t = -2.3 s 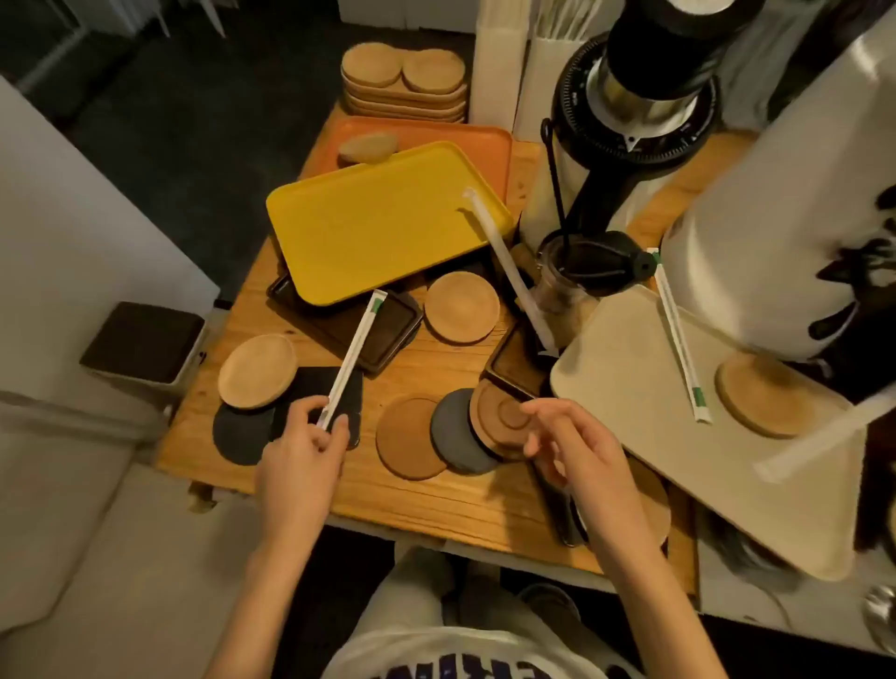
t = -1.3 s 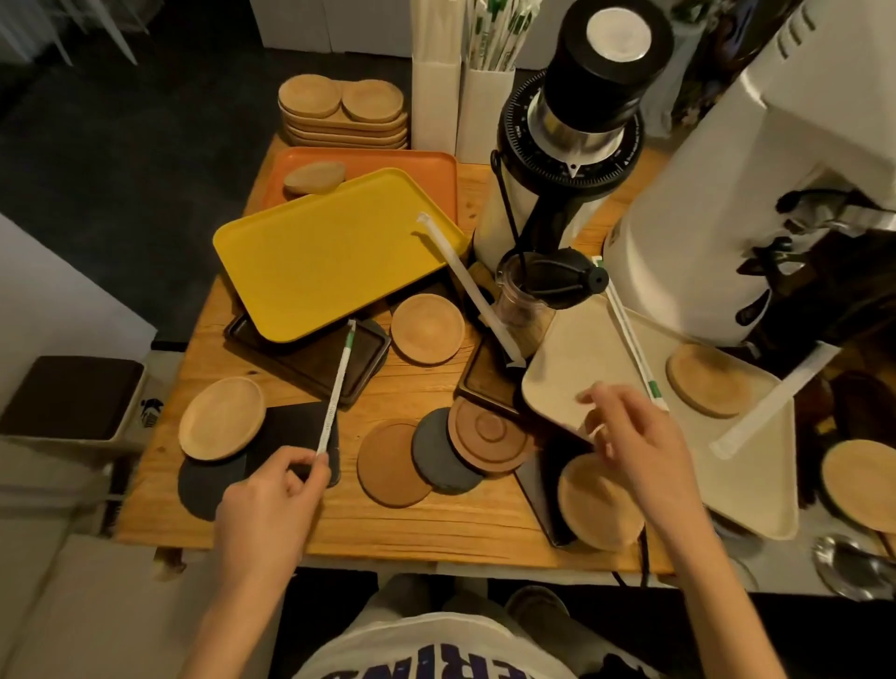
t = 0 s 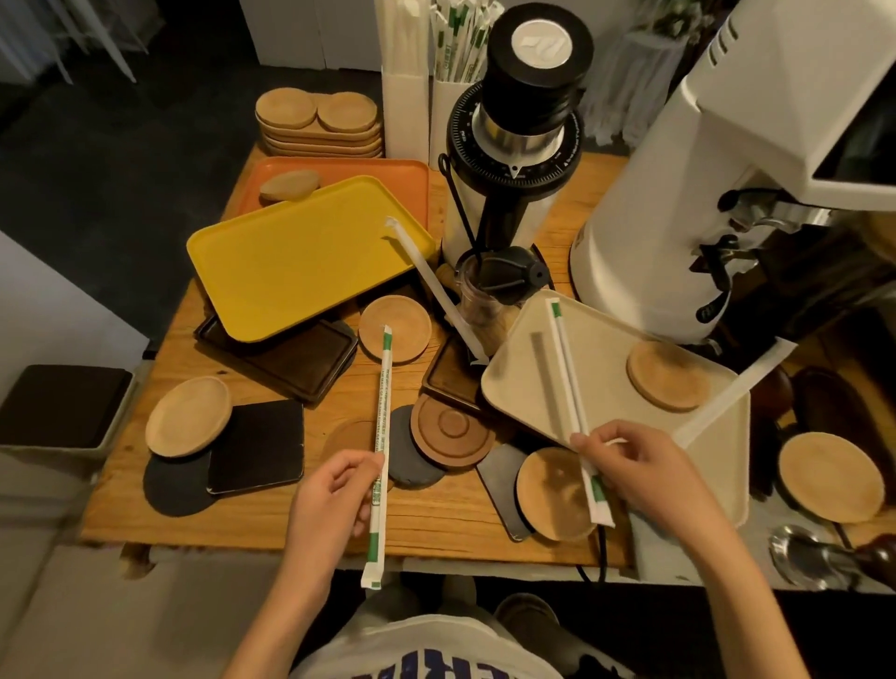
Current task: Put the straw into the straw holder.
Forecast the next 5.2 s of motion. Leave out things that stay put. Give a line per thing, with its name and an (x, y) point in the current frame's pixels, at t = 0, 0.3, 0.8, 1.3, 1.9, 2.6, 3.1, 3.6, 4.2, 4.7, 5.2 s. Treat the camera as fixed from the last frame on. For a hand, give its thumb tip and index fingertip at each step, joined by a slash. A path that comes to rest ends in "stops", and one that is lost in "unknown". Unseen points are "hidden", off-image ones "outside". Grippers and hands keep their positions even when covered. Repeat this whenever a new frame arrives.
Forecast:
green-and-white wrapped straw: (381, 451) (403, 466) (413, 464) (423, 478) (446, 499) (336, 304) (435, 14) (474, 17) (473, 14) (478, 12) outside
green-and-white wrapped straw: (577, 409) (513, 467) (429, 473) (434, 477) (451, 500) (321, 299) (422, 6) (466, 4) outside outside outside
white holder of green-and-white straws: (448, 115) (448, 115) (448, 115) (448, 115) (448, 115) (448, 115) (448, 115) (448, 115) (452, 111) (457, 123) (422, 105)
left hand: (378, 463)/(391, 467) (405, 478)/(416, 483) (431, 497)/(438, 491) (438, 501)/(449, 491) (433, 517)/(463, 519) (274, 360)/(315, 394) (313, 226)/(332, 251) (414, 101)/(420, 86) (451, 88)/(445, 81) (450, 92)/(454, 88) (411, 55)/(417, 58)
right hand: (571, 434)/(579, 456) (512, 508)/(521, 526) (437, 528)/(443, 532) (422, 532)/(447, 539) (422, 454)/(451, 479) (295, 288)/(327, 316) outside/(431, 25) outside/(472, 26) outside/(471, 31) outside/(468, 30) outside/(475, 8)

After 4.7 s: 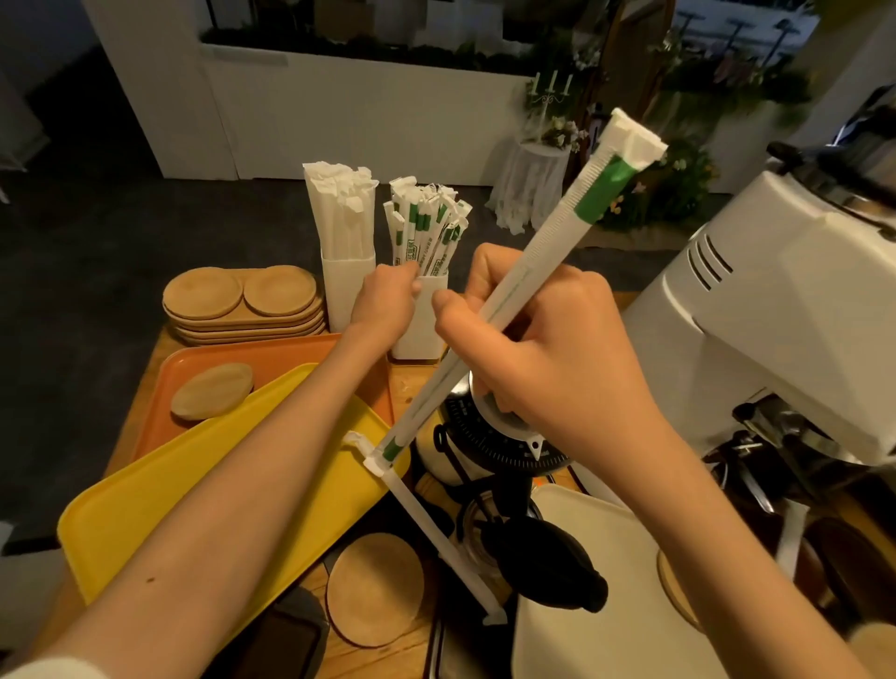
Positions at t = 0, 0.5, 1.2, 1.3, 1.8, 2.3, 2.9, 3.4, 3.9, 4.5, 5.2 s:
green-and-white wrapped straw: (490, 319) (499, 326) (476, 560) (475, 599) outside outside hidden hidden hidden hidden hidden
green-and-white wrapped straw: (494, 323) (504, 331) (483, 570) (482, 609) outside outside hidden hidden hidden hidden hidden
white holder of green-and-white straws: (420, 316) (393, 346) outside outside outside outside outside outside outside (386, 351) (428, 332)
left hand: (409, 290)/(411, 280) (376, 298)/(382, 293) (191, 644)/(208, 623) outside outside outside outside outside (242, 545)/(255, 554) (357, 284)/(364, 286) unknown
right hand: (445, 288)/(478, 337) (454, 283)/(495, 333) (424, 488)/(472, 558) (429, 512)/(468, 597) outside outside/(274, 548) outside/(194, 633) outside/(288, 508) (513, 325)/(545, 375) (512, 318)/(543, 375) (505, 312)/(537, 370)

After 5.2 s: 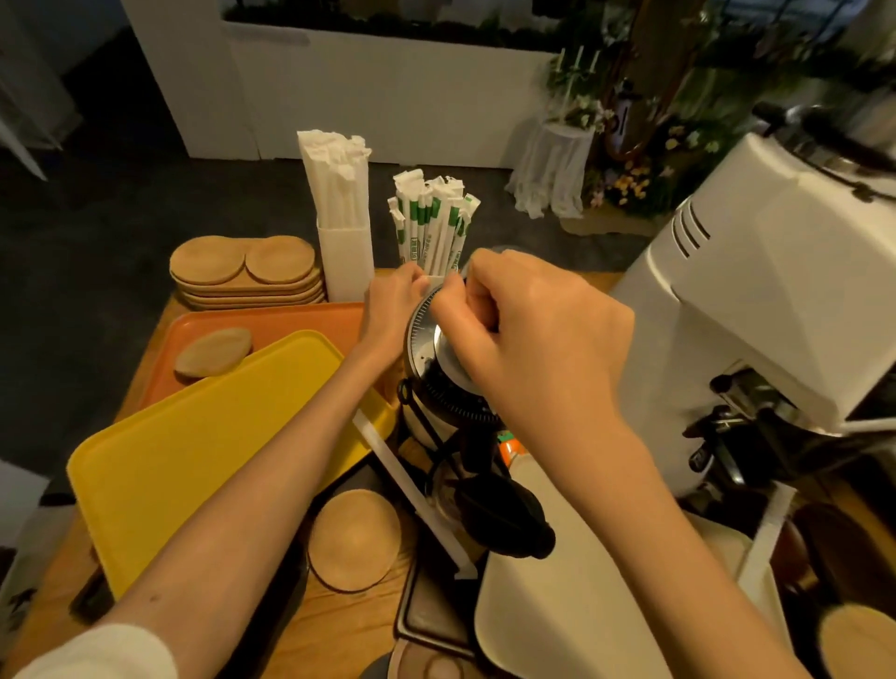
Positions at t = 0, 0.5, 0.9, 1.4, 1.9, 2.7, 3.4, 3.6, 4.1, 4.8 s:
plain white wrapped straw: (763, 546) (763, 546) (763, 546) (763, 546) (774, 589) outside outside outside outside outside
plain white wrapped straw: (413, 493) (413, 493) (413, 493) (413, 493) (413, 493) (413, 493) (413, 493) (413, 493) (376, 478) outside
white holder of green-and-white straws: (407, 290) (430, 284) (413, 325) stops
right hand: (453, 260)/(483, 317) (459, 267)/(488, 318) (502, 373)/(527, 417) (724, 590)/(735, 633) (726, 626)/(749, 664) outside outside (380, 609)/(379, 550) (382, 519)/(390, 460) outside

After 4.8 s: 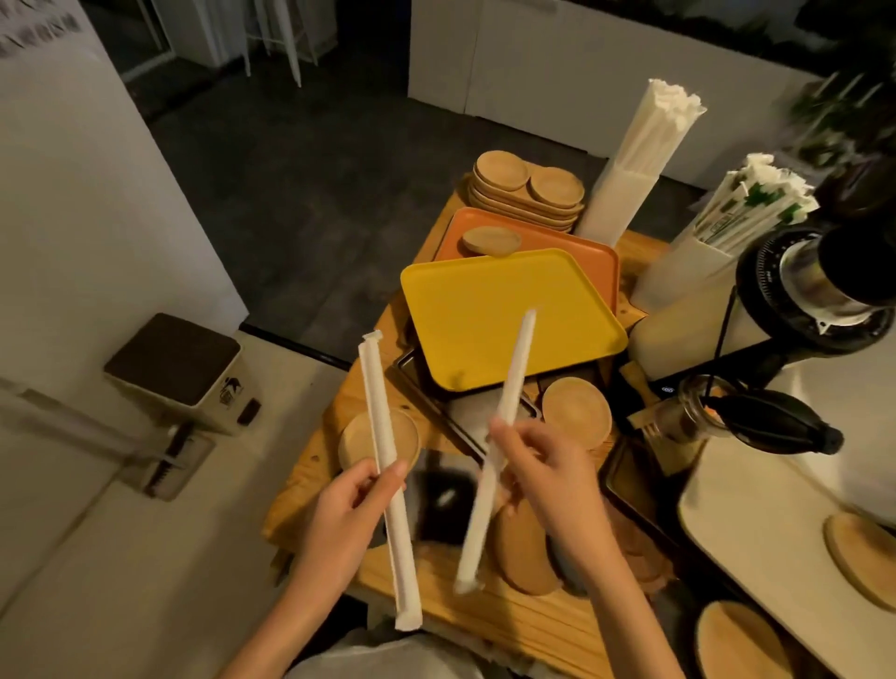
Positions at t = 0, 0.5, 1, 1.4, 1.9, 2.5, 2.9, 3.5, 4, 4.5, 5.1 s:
plain white wrapped straw: (389, 476) (408, 487) (411, 505) (420, 512) (467, 467) (830, 209) outside outside outside outside (843, 291)
plain white wrapped straw: (497, 448) (425, 505) (423, 511) (436, 515) (480, 475) (838, 232) outside outside outside outside (848, 320)
white holder of plain white straws: (613, 204) (613, 204) (613, 204) (613, 204) (613, 204) (613, 204) (613, 204) (613, 204) (631, 186) (654, 161) (555, 293)
left hand: (402, 464)/(386, 495) (421, 484)/(441, 491) (419, 503)/(439, 503) (438, 519)/(455, 541) (461, 485)/(478, 508) (471, 335)/(489, 354) (547, 270)/(565, 286) (632, 181)/(633, 155) unknown
right hand: (494, 420)/(486, 451) (403, 496)/(409, 490) (412, 479)/(422, 480) (421, 473)/(434, 479) (455, 433)/(474, 459) (762, 197)/(776, 219) (862, 113)/(866, 140) (859, 137)/(856, 169) unknown

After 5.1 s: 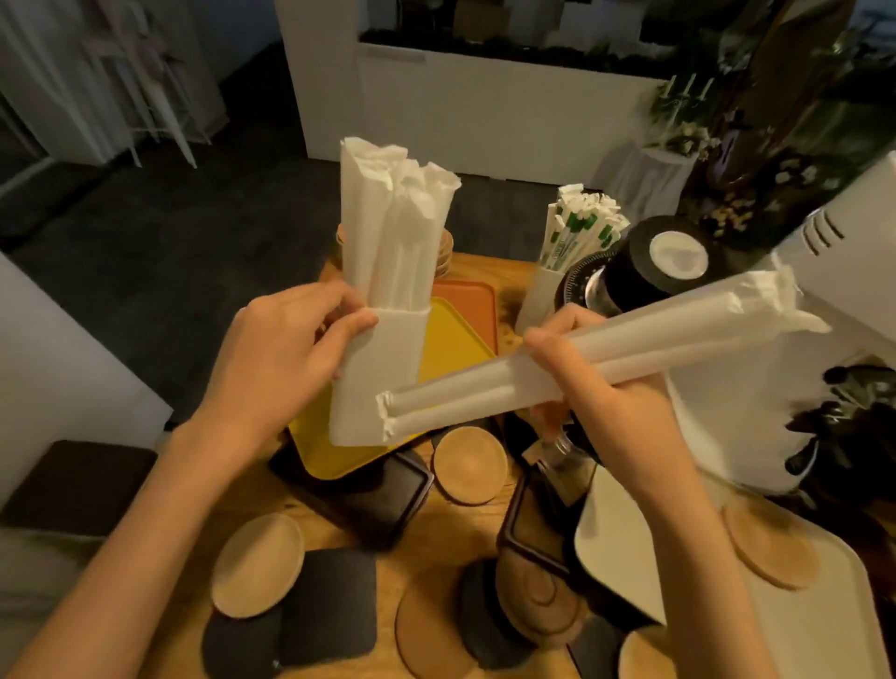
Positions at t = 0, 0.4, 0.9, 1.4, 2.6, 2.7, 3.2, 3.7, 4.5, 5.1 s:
plain white wrapped straw: (574, 350) (486, 486) (412, 579) (345, 542) (386, 461) (385, 456) (381, 449) (365, 463) (342, 497) (259, 558)
plain white wrapped straw: (588, 375) (494, 518) (419, 624) (362, 614) (419, 512) (415, 508) (411, 499) (392, 512) (492, 471) (381, 542)
white holder of plain white straws: (378, 374) (279, 515) (152, 594) (167, 618) (234, 583) (234, 583) (237, 577) (219, 592) (142, 602) (122, 617)
left hand: (372, 311)/(363, 316) (267, 465)/(270, 455) (123, 565)/(127, 551) (145, 573)/(138, 568) (220, 566)/(211, 522) (232, 545)/(224, 514) (267, 555)/(242, 510) (278, 573)/(237, 487) (236, 612)/(227, 546) (230, 624)/(207, 544)
right hand: (529, 337)/(529, 364) (460, 464)/(464, 497) (374, 567)/(368, 574) (232, 510)/(249, 580) (327, 466)/(321, 528) (319, 463)/(318, 519) (314, 453)/(314, 499) (298, 473)/(311, 521) (467, 398)/(455, 406) (302, 513)/(317, 526)

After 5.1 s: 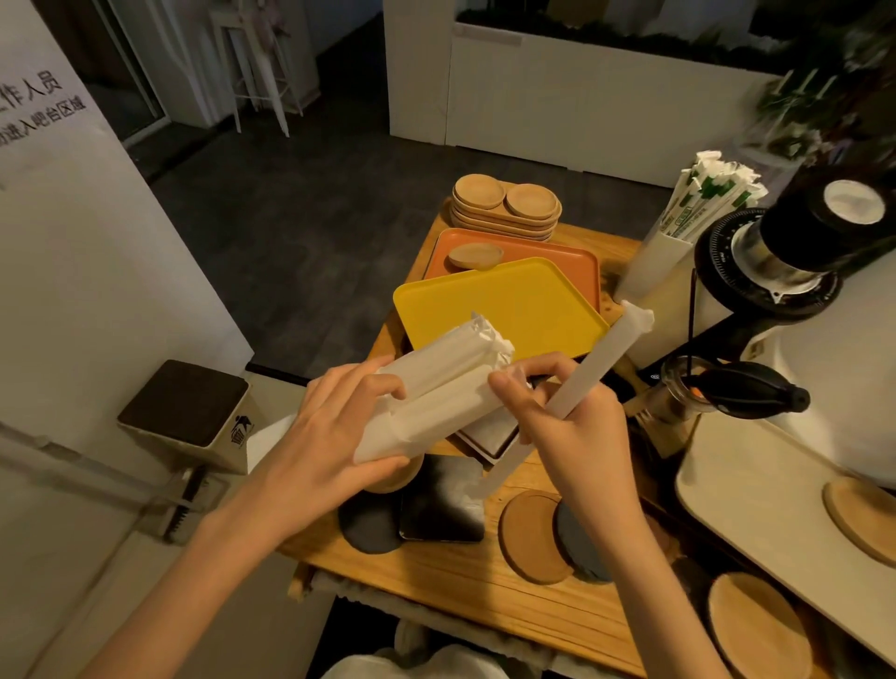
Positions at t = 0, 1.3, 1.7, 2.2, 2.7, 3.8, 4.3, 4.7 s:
plain white wrapped straw: (563, 402) (563, 369) (548, 378) (489, 391) (431, 407) hidden hidden hidden
white holder of plain white straws: (319, 448) (324, 462) (315, 463) (299, 469) (303, 464) (479, 348) (587, 250) (616, 212)
left hand: (409, 464)/(402, 394) (411, 491)/(424, 391) (397, 489)/(418, 397) (393, 484)/(399, 393) (404, 475)/(403, 379) (515, 352)/(509, 252) (620, 231)/(584, 137) (641, 184)/(594, 124)
right hand: (498, 370)/(504, 386) (586, 313)/(523, 325) (572, 321)/(521, 334) (642, 307)/(655, 288) (491, 357)/(490, 311) (749, 248)/(720, 245) (782, 173)/(787, 217) (775, 178)/(780, 218)

